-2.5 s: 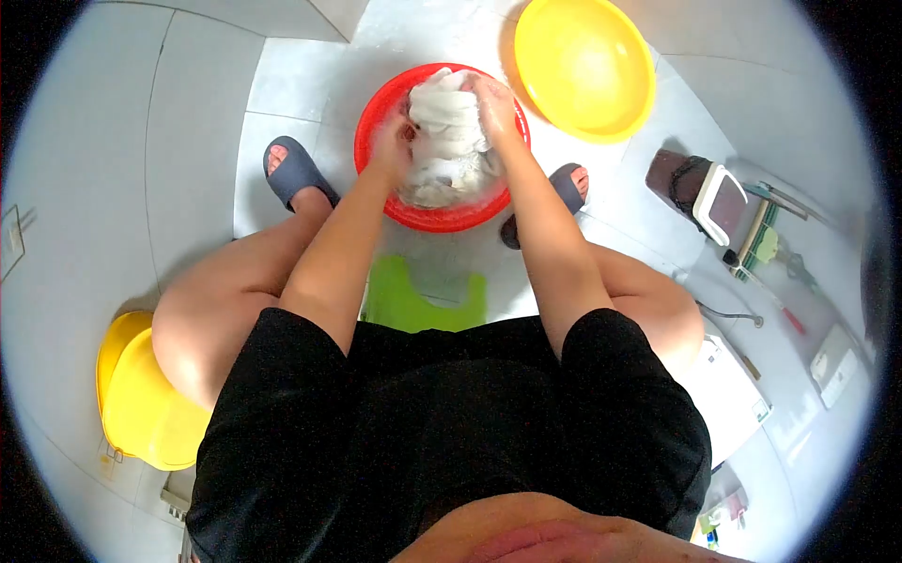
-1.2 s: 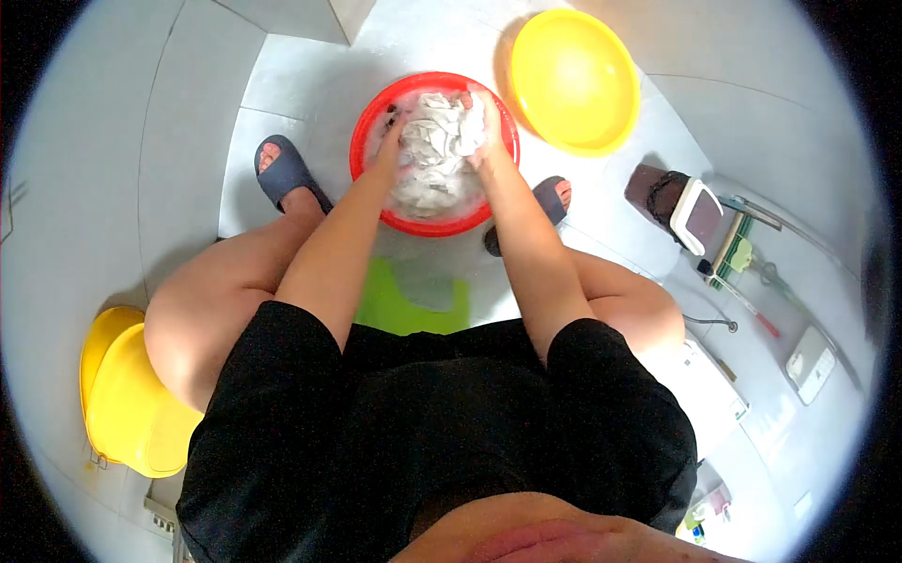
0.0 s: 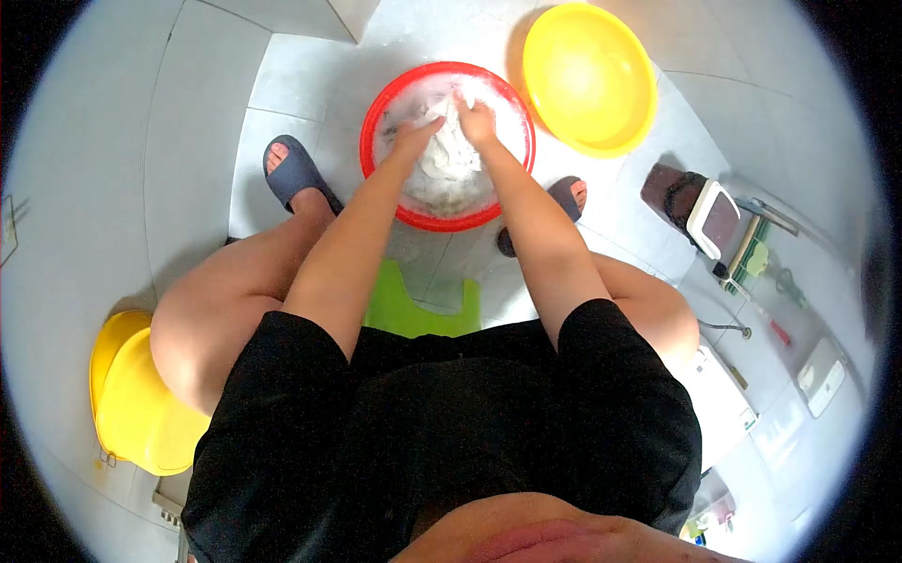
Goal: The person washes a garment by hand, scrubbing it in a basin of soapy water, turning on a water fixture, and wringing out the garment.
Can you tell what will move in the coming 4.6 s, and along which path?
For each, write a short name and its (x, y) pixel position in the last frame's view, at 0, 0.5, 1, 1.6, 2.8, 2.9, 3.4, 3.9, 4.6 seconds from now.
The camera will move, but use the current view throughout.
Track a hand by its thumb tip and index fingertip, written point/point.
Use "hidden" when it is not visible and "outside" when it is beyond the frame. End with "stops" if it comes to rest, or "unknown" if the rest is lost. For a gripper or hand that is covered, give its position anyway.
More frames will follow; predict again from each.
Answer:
white garment: (447, 145) (467, 179) (451, 168) (437, 159) (437, 152) (439, 132) (454, 157) (443, 152) (470, 134)
left hand: (443, 117)/(429, 121) (528, 138)/(511, 125) (448, 139)/(438, 103) (424, 132)/(420, 139) (412, 130)/(407, 131) (412, 131)/(421, 133) (448, 130)/(457, 131) (416, 141)/(396, 132) (435, 112)/(422, 95)
right hand: (455, 95)/(462, 104) (510, 110)/(494, 115) (452, 130)/(461, 106) (438, 127)/(441, 124) (429, 122)/(441, 112) (434, 94)/(442, 87) (449, 113)/(459, 95) (455, 121)/(446, 108) (519, 63)/(504, 94)

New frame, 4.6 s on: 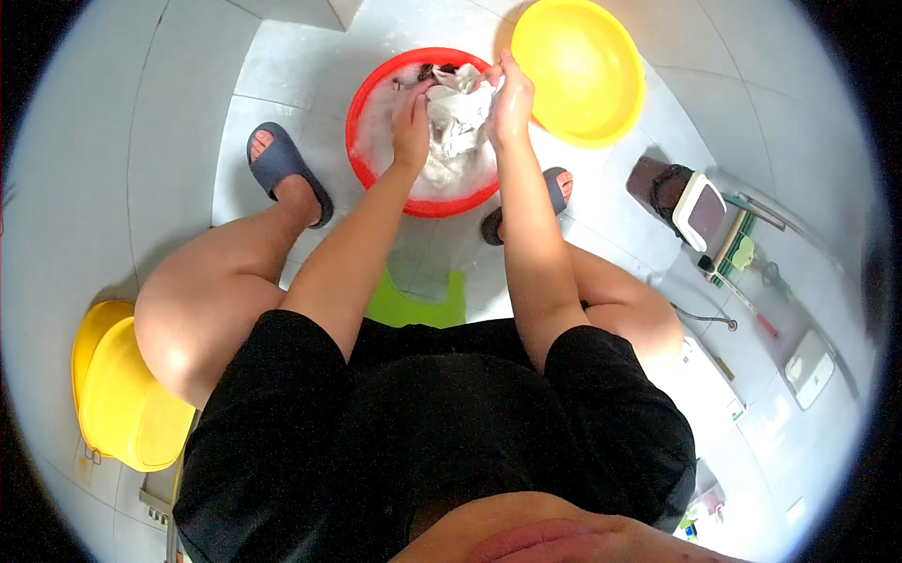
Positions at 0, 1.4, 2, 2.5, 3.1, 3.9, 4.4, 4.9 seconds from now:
white garment: (457, 120) (441, 137) (418, 130) (431, 127) (430, 121) (432, 102) (424, 118) (454, 131)
left hand: (422, 97)/(409, 81) (421, 108)/(406, 126) (403, 79)/(400, 81) (420, 103)/(400, 96) (422, 115)/(433, 115) (502, 92)/(492, 97) (463, 148)/(460, 134) (433, 116)/(421, 127)
right hand: (507, 49)/(492, 79) (412, 91)/(416, 91) (425, 98)/(431, 83) (420, 95)/(429, 83) (433, 99)/(441, 82) (462, 87)/(450, 84) (424, 96)/(432, 72) (449, 99)/(454, 98)

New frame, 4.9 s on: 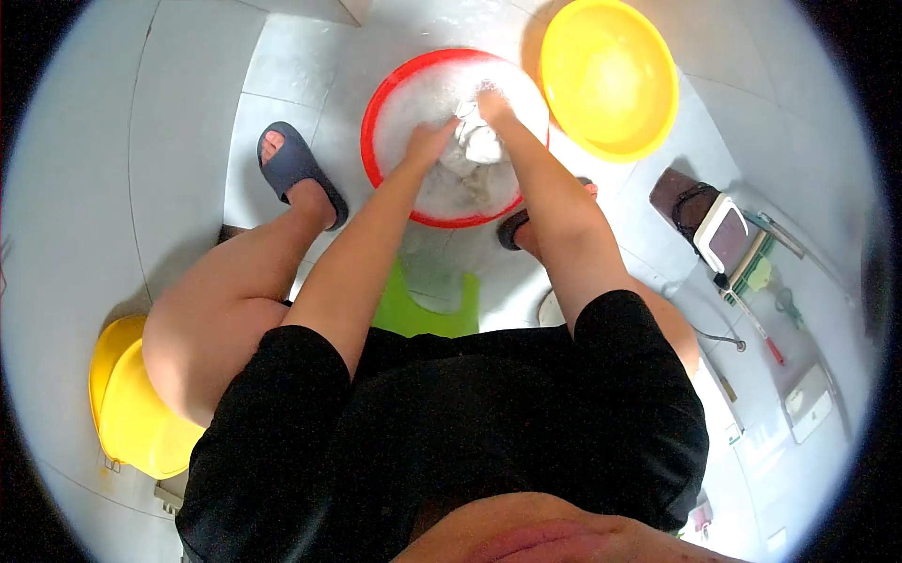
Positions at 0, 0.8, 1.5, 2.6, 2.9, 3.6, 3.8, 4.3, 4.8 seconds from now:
white garment: (475, 137) (498, 174) (502, 158) (488, 141) (483, 139) (471, 135) (496, 147) (443, 144) (482, 127)
left hand: (454, 121)/(440, 130) (463, 129)/(479, 146) (476, 161)/(479, 161) (488, 141)/(479, 128) (488, 140)/(487, 125) (467, 144)/(444, 137) (507, 132)/(499, 122) (432, 145)/(414, 147) (453, 127)/(451, 126)
right hand: (471, 101)/(476, 99) (532, 162)/(509, 166) (510, 129)/(540, 109) (475, 93)/(461, 108) (473, 89)/(485, 76) (475, 92)/(481, 80) (484, 98)/(471, 105) (455, 123)/(476, 99) (493, 92)/(472, 101)

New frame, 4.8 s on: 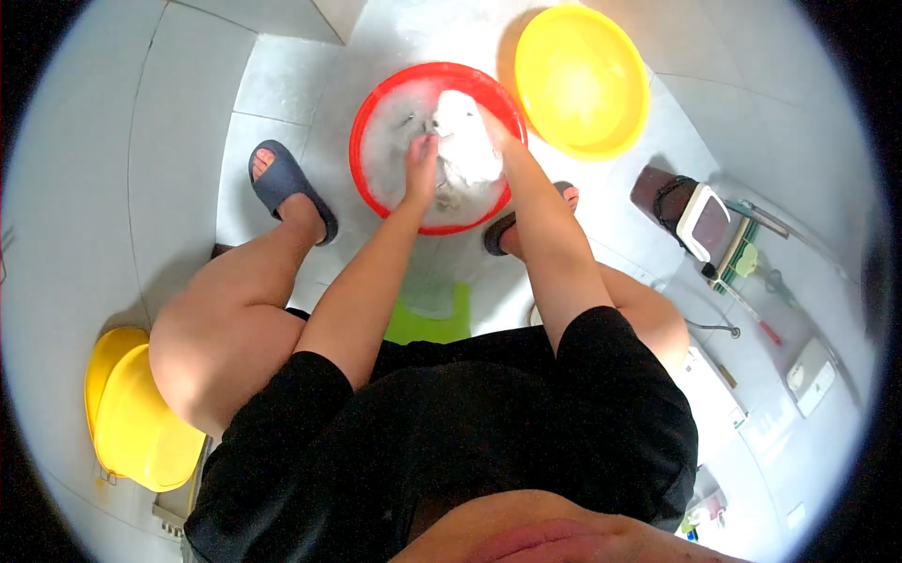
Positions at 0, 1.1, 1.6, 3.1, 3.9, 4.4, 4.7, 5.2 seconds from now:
white garment: (464, 137) (459, 148) (452, 158) (462, 142) (449, 145) (457, 140) (431, 152) (454, 136)
left hand: (436, 137)/(434, 138) (460, 138)/(455, 143) (460, 137)/(457, 121) (427, 137)/(420, 137) (444, 136)/(420, 134) (451, 132)/(444, 115) (419, 140)/(412, 137) (445, 136)/(433, 141)
right hand: (472, 102)/(453, 113) (457, 109)/(461, 104) (454, 102)/(468, 91) (462, 101)/(483, 83) (438, 117)/(451, 114) (464, 97)/(464, 96) (434, 124)/(448, 102) (467, 100)/(455, 101)

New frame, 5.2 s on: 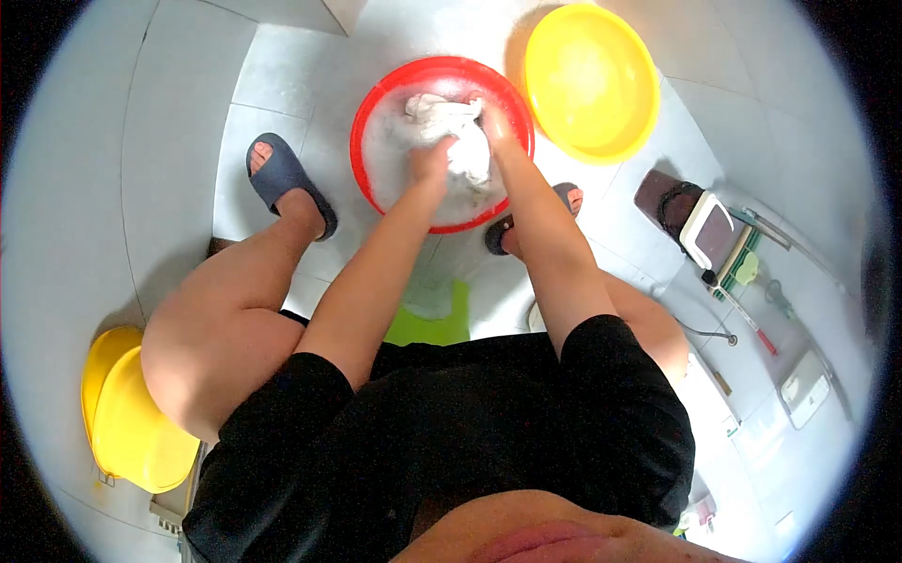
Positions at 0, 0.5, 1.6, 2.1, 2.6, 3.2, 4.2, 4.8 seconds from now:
white garment: (458, 134) (463, 128) (478, 152) (451, 149) (465, 141) (440, 150) (429, 156) (479, 141)
left hand: (449, 134)/(436, 138) (442, 110)/(445, 102) (476, 98)/(471, 110) (442, 142)/(428, 132) (442, 128)/(455, 129) (420, 139)/(412, 146) (411, 137)/(416, 134) (467, 130)/(455, 123)
right hand: (473, 97)/(461, 97) (483, 91)/(485, 87) (475, 101)/(480, 96) (450, 120)/(460, 120) (454, 113)/(467, 109) (447, 127)/(457, 122) (434, 140)/(450, 128) (473, 104)/(458, 107)

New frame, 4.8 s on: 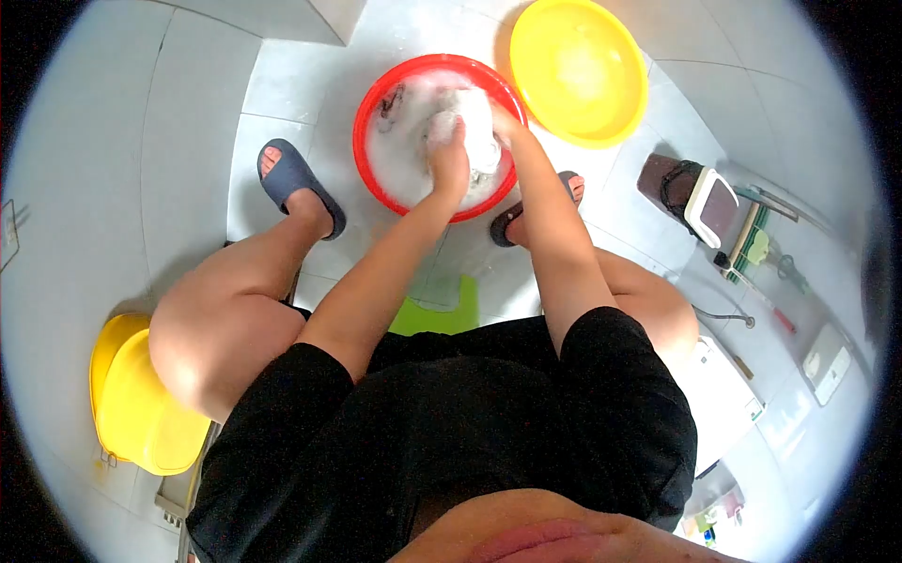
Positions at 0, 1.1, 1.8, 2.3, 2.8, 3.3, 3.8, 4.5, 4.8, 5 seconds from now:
white garment: (472, 129) (449, 143) (435, 149) (459, 142) (474, 191) (523, 192) (494, 143) (532, 189) (552, 165) (560, 162)
left hand: (457, 117)/(447, 113) (434, 121)/(426, 130) (446, 151)/(431, 142) (438, 147)/(419, 137) (462, 174)/(454, 131) (513, 147)/(513, 115) (549, 115)/(548, 82) (531, 158)/(503, 115) (562, 111)/(524, 57) (537, 89)/(477, 45)
right hand: (464, 96)/(451, 101) (440, 113)/(448, 108) (433, 125)/(458, 88) (460, 104)/(470, 96) (494, 182)/(496, 160) (576, 163)/(587, 130) (514, 159)/(531, 104) (645, 160)/(628, 130) (691, 150)/(680, 120) (708, 150)/(701, 116)

